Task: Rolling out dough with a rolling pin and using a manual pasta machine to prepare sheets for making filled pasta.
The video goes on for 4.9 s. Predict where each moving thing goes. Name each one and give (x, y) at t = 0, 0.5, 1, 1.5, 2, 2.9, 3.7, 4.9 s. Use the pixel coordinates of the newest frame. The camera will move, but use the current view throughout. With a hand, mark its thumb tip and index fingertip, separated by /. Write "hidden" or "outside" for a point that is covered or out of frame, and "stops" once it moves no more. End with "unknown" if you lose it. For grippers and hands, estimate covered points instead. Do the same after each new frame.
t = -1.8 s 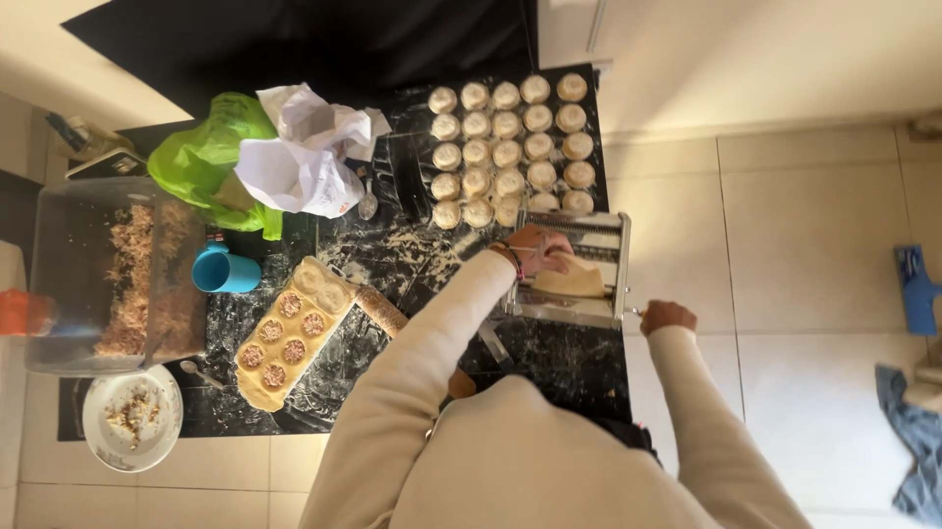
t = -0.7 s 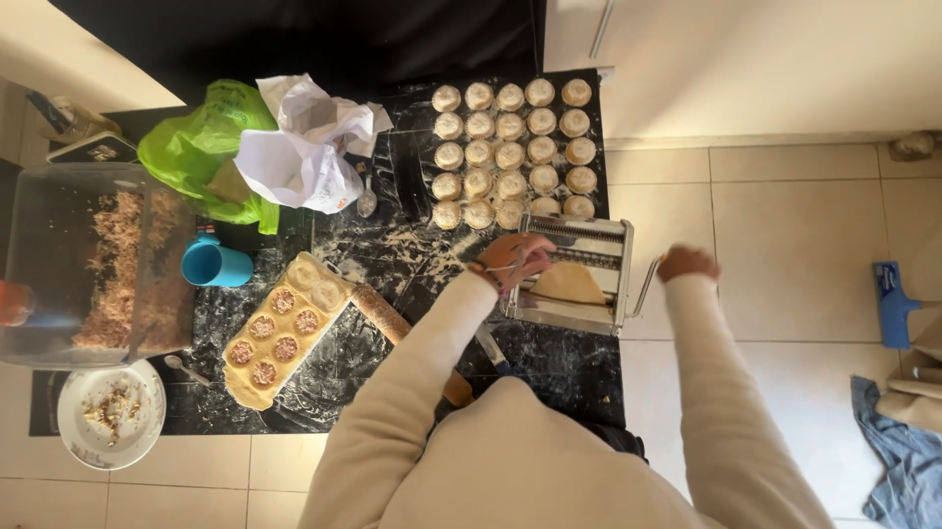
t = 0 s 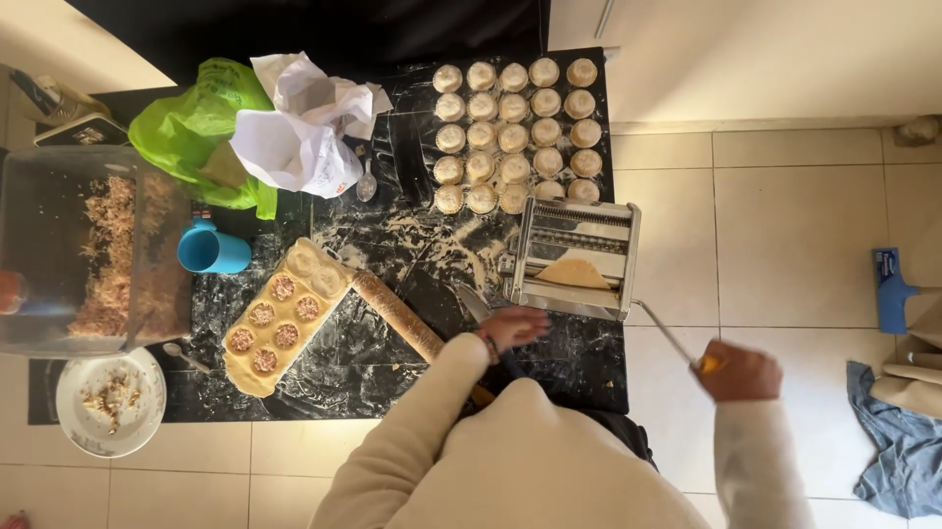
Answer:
pasta machine crank with orange grip: (687, 357) (678, 244) (640, 312) (672, 368) (688, 255) (656, 371) (708, 319) (708, 319)
left hand: (535, 320)/(545, 314) (562, 310)/(572, 298) (556, 309)/(564, 290) (547, 285)/(560, 281) (541, 283)/(556, 281) (496, 251)/(503, 251) (491, 251)/(497, 257) (522, 295)/(516, 292)
right hand: (691, 364)/(709, 363) (699, 229)/(704, 233) (639, 327)/(648, 314) (676, 382)/(690, 373) (689, 250)/(698, 222) (657, 394)/(674, 382) (643, 321)/(644, 305) (571, 307)/(579, 297)

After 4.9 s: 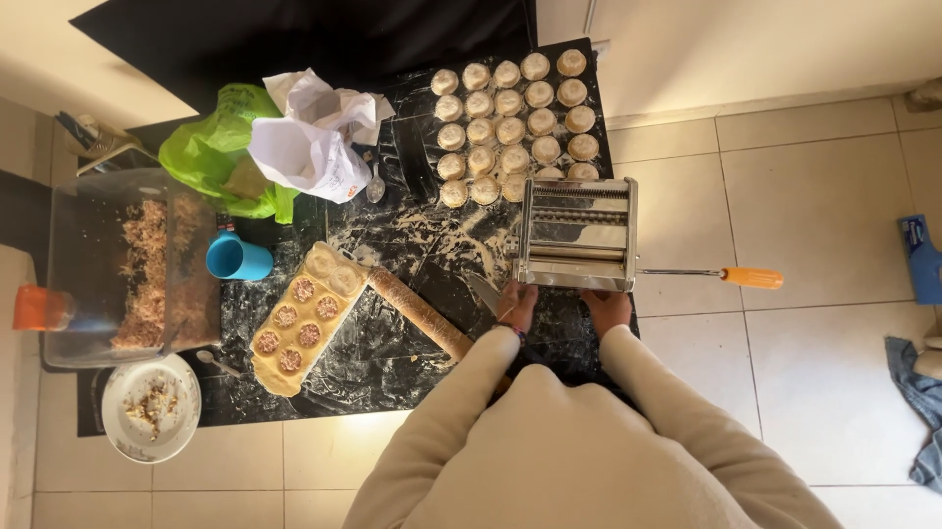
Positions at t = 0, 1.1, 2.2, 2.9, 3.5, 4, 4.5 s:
yellow pasta dough sheet: hidden (566, 301) (597, 218) (600, 230) (597, 229) (600, 234) (592, 228)
left hand: (534, 284)/(528, 283) (557, 307)/(559, 289) (613, 197)/(607, 195) (558, 198)/(586, 226) (569, 206)/(565, 229) (582, 212)/(594, 218) (578, 199)/(590, 203)
right hand: (583, 291)/(590, 282) (572, 316)/(576, 313) (605, 255)/(598, 236) (626, 216)/(604, 206) (626, 207)/(617, 204) (617, 216)/(614, 210) (620, 217)/(616, 209)

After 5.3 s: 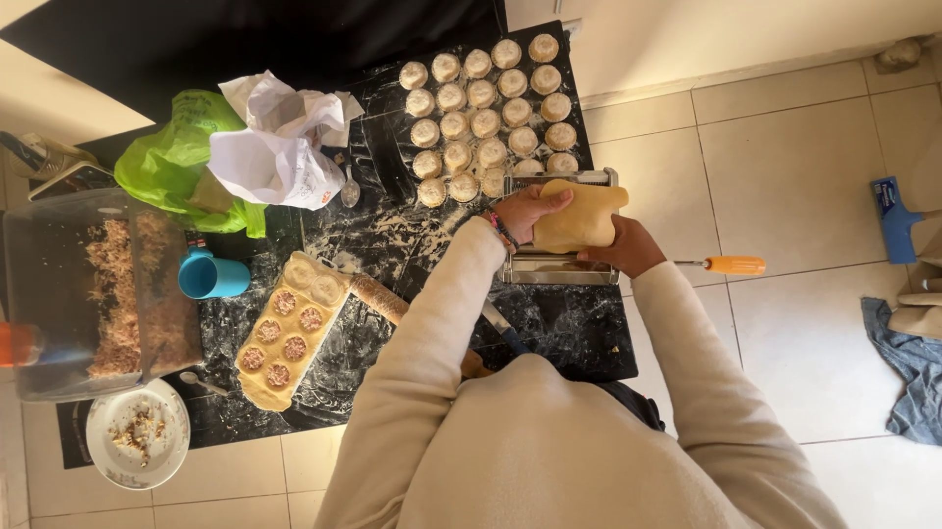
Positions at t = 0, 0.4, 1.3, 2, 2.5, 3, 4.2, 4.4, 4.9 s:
yellow pasta dough sheet: (578, 216) (572, 218) (569, 220) (565, 220) (563, 226) stops
pasta machine crank with orange grip: (696, 263) (696, 263) (690, 237) (637, 294) (681, 296) (642, 230) (657, 207) (636, 248) (655, 333)
left hand: (566, 191)/(584, 197) (559, 189)/(576, 193) (561, 192)/(574, 197) (562, 190)/(568, 196) (559, 194)/(559, 202) (557, 210)/(543, 220) (537, 216)/(527, 207) (535, 219)/(526, 207) (540, 226)/(531, 211)
right hand: (581, 258)/(582, 231) (581, 260)/(590, 220) (694, 248)/(705, 226) (642, 305)/(646, 296) (701, 283)/(710, 300) (660, 219)/(663, 222) (677, 197)/(682, 198) (647, 237)/(655, 241) (667, 343)/(673, 342)

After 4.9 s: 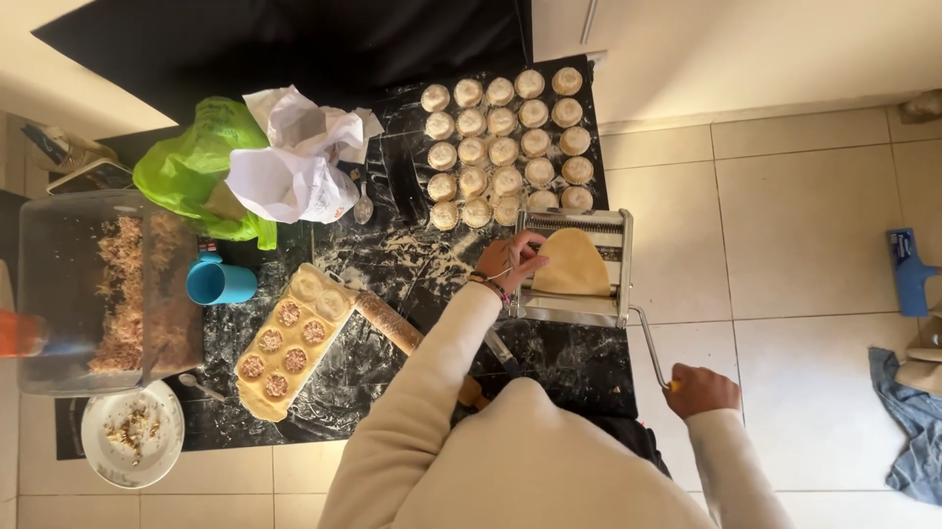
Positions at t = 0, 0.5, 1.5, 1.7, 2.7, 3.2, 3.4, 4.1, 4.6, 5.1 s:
yellow pasta dough sheet: (571, 264) (570, 267) (577, 271) (576, 266) (564, 269) (572, 276) (575, 278) (568, 289) (572, 273) (573, 283)
pasta machine crank with orange grip: (659, 375) (693, 271) (665, 373) (674, 364) (682, 266) (648, 282) (646, 320) (683, 356) (656, 250) (650, 366)
left hand: (549, 260)/(541, 244) (544, 266)/(537, 245) (565, 317)/(566, 271) (586, 320)/(588, 270) (595, 330)/(595, 272) (601, 334)/(601, 282) (602, 335)/(607, 289) (581, 356)/(581, 321) (568, 311)/(582, 305) (570, 299)/(574, 289)
right hand: (671, 382)/(676, 381) (712, 254)/(724, 264) (673, 382)/(683, 381) (683, 368)/(696, 370) (699, 253)/(709, 259) (660, 266)/(664, 270) (653, 324)/(658, 328) (708, 344)/(711, 350) (667, 251)/(682, 224) (655, 371)/(661, 363)

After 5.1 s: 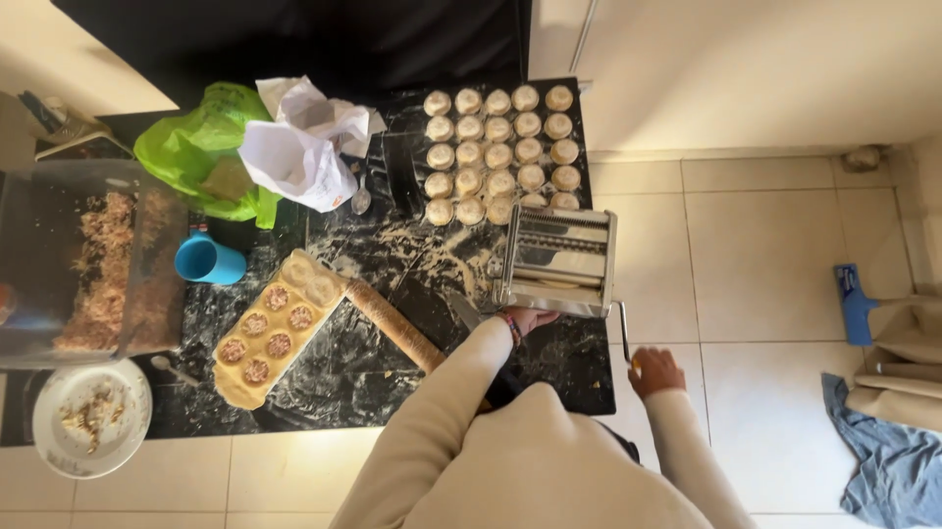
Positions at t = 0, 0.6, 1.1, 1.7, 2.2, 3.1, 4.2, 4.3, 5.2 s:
yellow pasta dough sheet: (555, 285) hidden hidden hidden (547, 307) (541, 337) (509, 335) (518, 338) (548, 288)
pasta machine crank with orange grip: (627, 354) (667, 291) (663, 231) stops
left hand: (551, 300)/(556, 291) (535, 294)/(548, 300) (531, 280)/(540, 289) (544, 287)/(558, 291) (555, 311)/(559, 321) (534, 376)/(553, 372) (504, 302)/(542, 307) (516, 321)/(547, 317) (533, 284)/(556, 269)
right hand: (630, 369)/(636, 361) (666, 293)/(682, 281) (669, 249)/(703, 226) (585, 338)/(593, 322) (572, 343)/(584, 311) (551, 329)/(541, 316) (569, 357)/(561, 339) (566, 329)/(558, 311) (577, 290)/(569, 271)

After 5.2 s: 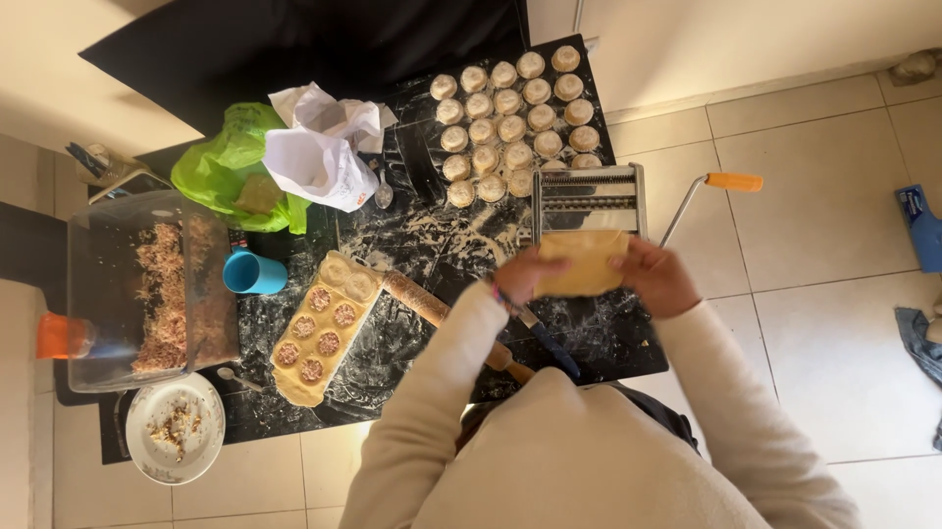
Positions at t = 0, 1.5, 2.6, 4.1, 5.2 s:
yellow pasta dough sheet: (581, 262) (601, 206) (591, 217) (575, 232) (574, 236)
pasta machine crank with orange grip: (696, 184) (681, 194) (707, 243) (686, 219) (654, 327)
left hand: (566, 258)/(589, 242) (590, 180)/(608, 186) (579, 187)/(594, 194) (575, 204)/(572, 180) (590, 192)/(579, 198)
right hand: (612, 261)/(602, 242) (693, 207)/(702, 175) (736, 214)/(738, 232) (699, 208)/(708, 211) (659, 341)/(667, 342)

